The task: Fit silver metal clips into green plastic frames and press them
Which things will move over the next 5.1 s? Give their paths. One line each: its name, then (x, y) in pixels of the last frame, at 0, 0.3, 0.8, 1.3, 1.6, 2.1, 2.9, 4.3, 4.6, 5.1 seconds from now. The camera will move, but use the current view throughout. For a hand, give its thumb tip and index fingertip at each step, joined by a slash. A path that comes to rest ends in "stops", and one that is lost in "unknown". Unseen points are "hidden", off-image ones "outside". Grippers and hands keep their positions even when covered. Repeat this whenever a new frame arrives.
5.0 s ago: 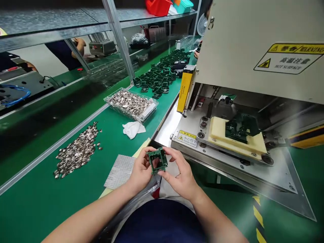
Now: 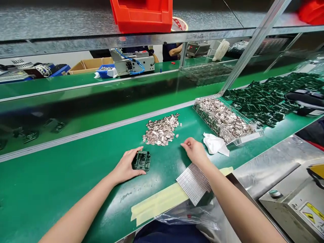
green plastic frame: (142, 161) (167, 163) (202, 176) (202, 177) (202, 177) (201, 178) (213, 201) (213, 172) (213, 173) (213, 176)
silver metal clip: (182, 144) (198, 168) (210, 184) hidden hidden hidden hidden hidden hidden hidden
left hand: (144, 172)/(142, 148) (174, 174)/(165, 154) (211, 190)/(200, 168) (203, 184)/(201, 168) (201, 179)/(200, 169) (203, 179)/(200, 170) (215, 205)/(213, 189) (213, 175)/(210, 163) (212, 176)/(212, 164) (211, 176)/(212, 166)
right hand: (183, 144)/(185, 147) (201, 167)/(197, 165) (213, 185)/(219, 179) (207, 180)/(215, 176) (210, 181)/(213, 180) (206, 180)/(210, 180) (217, 205)/(227, 212) (227, 190)/(221, 189) (216, 176)/(215, 180) (221, 177)/(222, 184)

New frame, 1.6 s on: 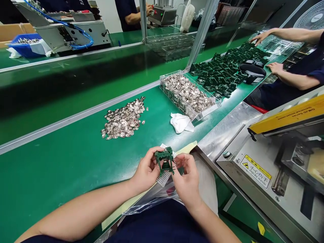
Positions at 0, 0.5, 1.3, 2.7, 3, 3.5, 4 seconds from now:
green plastic frame: (165, 159) (164, 161) (174, 180) (176, 151) (176, 152) (176, 155) outside
left hand: (164, 161)/(164, 151) (165, 161)/(164, 152) (175, 183)/(174, 168) (175, 154)/(174, 143) (175, 155)/(175, 143) (174, 155)/(175, 145) (263, 205)/(278, 185)
right hand: (172, 161)/(176, 159) (168, 162)/(173, 159) (176, 183)/(186, 185) (187, 165)/(183, 165) (178, 155)/(177, 159) (182, 154)/(184, 160) outside

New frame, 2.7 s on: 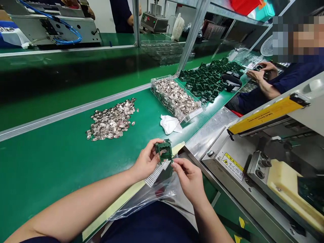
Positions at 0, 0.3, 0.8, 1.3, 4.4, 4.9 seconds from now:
green plastic frame: (164, 151) (164, 151) (165, 154) (286, 234) hidden hidden
left hand: (163, 153)/(163, 143) (163, 155)/(164, 143) (162, 155)/(164, 145) (237, 194)/(248, 176) (53, 121)/(44, 115) outside
right hand: (174, 164)/(170, 164) (166, 154)/(165, 158) (170, 153)/(172, 159) outside/(300, 218) unknown

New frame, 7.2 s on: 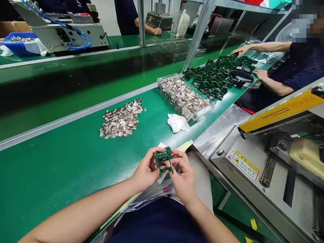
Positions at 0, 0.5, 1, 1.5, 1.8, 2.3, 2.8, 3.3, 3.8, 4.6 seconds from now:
green plastic frame: (164, 160) (166, 161) (164, 161) (163, 162) (166, 167) (167, 163) (169, 150) (169, 149) (170, 150) (205, 179)
left hand: (168, 167)/(164, 152) (164, 164)/(164, 152) (164, 163)/(164, 153) (165, 163)/(163, 153) (167, 170)/(164, 158) (170, 166)/(165, 154) (170, 152)/(167, 142) (170, 150)/(167, 141) (167, 154)/(168, 143) (196, 176)/(203, 162)
right hand: (169, 163)/(167, 165) (167, 162)/(167, 167) (169, 162)/(169, 164) (167, 161)/(170, 165) (168, 166)/(172, 171) (185, 170)/(184, 171) (173, 166)/(169, 174) (171, 177)/(172, 182) (174, 153)/(171, 155) (215, 205)/(223, 171)

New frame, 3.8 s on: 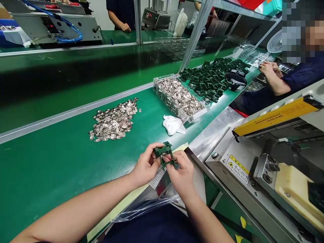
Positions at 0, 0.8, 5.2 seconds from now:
green plastic frame: (165, 155) (207, 190) hidden
left hand: (162, 158)/(163, 147) (191, 182)/(198, 167) (60, 166)/(49, 156)
right hand: (169, 158)/(165, 160) (210, 215)/(219, 180) (145, 116)/(140, 110)

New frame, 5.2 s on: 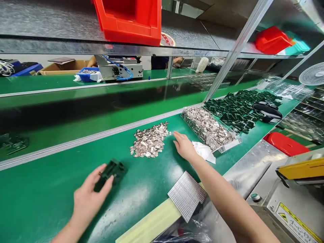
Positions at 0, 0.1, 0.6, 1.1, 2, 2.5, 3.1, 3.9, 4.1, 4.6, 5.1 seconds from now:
green plastic frame: (111, 175) (121, 184) (130, 182) (146, 180) (201, 191) (198, 191) (198, 196) (202, 181) (201, 180) (201, 179) (204, 183)
silver metal clip: (170, 133) (175, 138) (206, 176) (222, 191) hidden hidden hidden hidden hidden hidden hidden
left hand: (111, 176)/(105, 165) (119, 190)/(117, 177) (130, 195)/(130, 164) (154, 190)/(143, 172) (203, 201)/(197, 182) (199, 195)/(195, 182) (202, 199)/(195, 185) (207, 185)/(196, 172) (207, 185)/(196, 172) (206, 183)/(196, 171) (203, 187)/(200, 174)
right hand: (176, 141)/(172, 135) (171, 139)/(167, 134) (211, 188)/(202, 182) (223, 194)/(217, 191) (204, 195)/(203, 196) (202, 193)/(203, 194) (202, 198)/(206, 201) (206, 205)/(199, 210) (205, 202)/(198, 208) (193, 213)/(194, 224) (217, 194)/(210, 194)

